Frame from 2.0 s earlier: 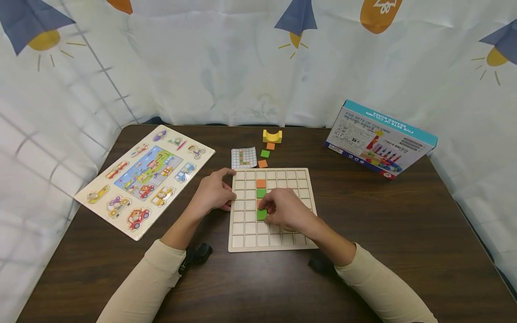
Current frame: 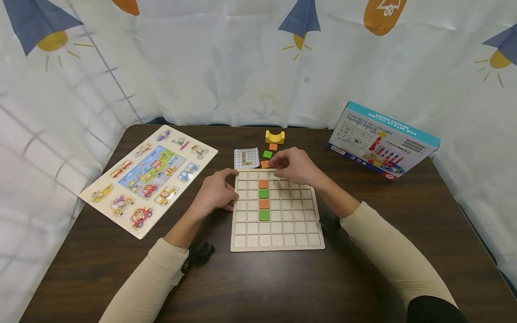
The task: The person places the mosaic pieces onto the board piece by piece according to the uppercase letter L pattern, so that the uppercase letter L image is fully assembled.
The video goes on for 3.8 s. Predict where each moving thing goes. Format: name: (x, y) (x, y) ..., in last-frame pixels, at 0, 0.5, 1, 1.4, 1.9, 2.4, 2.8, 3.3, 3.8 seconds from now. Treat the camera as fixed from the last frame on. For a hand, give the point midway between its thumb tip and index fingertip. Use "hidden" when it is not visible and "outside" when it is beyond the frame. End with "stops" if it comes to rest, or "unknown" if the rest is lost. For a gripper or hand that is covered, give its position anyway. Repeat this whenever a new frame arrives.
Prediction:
right hand: (265, 171) (261, 163) (259, 163) (258, 163) (257, 163) (258, 161) (260, 163) (263, 166) (265, 172)

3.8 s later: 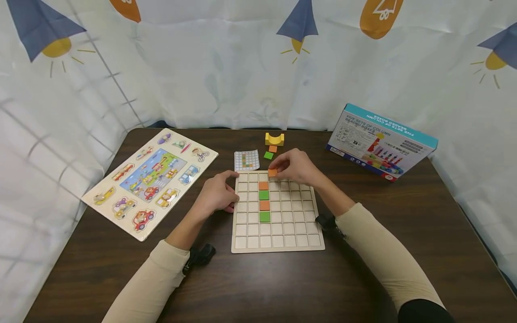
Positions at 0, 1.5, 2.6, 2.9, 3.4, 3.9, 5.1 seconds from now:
orange square mosaic tile: (272, 172) (271, 200) (265, 224) (265, 227) stops
right hand: (265, 173) (264, 203) (258, 228) (259, 231) (257, 233) (257, 232) (261, 204)

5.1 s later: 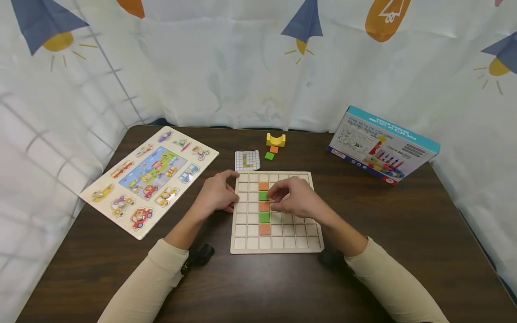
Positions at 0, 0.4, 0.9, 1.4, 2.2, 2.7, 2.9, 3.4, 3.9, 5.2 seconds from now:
green square mosaic tile: (269, 156) (269, 156) (269, 156) (269, 156) (269, 157) (271, 158) (271, 159) (272, 161) (276, 167) (278, 196)
right hand: (262, 205) (267, 173) (265, 159) (261, 157) (261, 157) (263, 158) (263, 159) (263, 162) (267, 168) (271, 197)

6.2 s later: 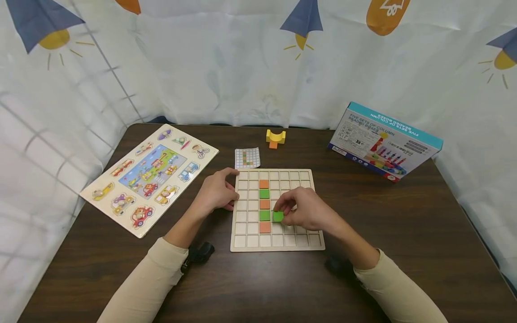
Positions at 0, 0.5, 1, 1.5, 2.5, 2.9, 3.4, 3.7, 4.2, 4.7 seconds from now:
green square mosaic tile: (278, 216) (277, 225) stops
right hand: (272, 221) (272, 230) (271, 233) (270, 232) (275, 190) (273, 161) (269, 150) (268, 148) stops

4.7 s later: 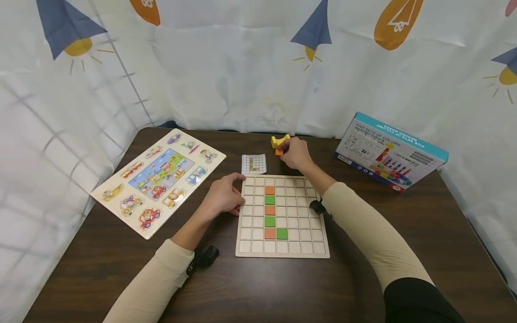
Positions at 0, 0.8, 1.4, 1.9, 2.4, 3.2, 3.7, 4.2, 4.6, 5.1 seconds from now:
orange square mosaic tile: (279, 153) (278, 156) (281, 159) (285, 167) (291, 181) (298, 203) (301, 211) (299, 216) (297, 223) (296, 229)
right hand: (272, 153) (272, 157) (275, 160) (280, 168) (285, 183) (292, 205) (296, 213) (293, 219) (292, 228) (291, 233)

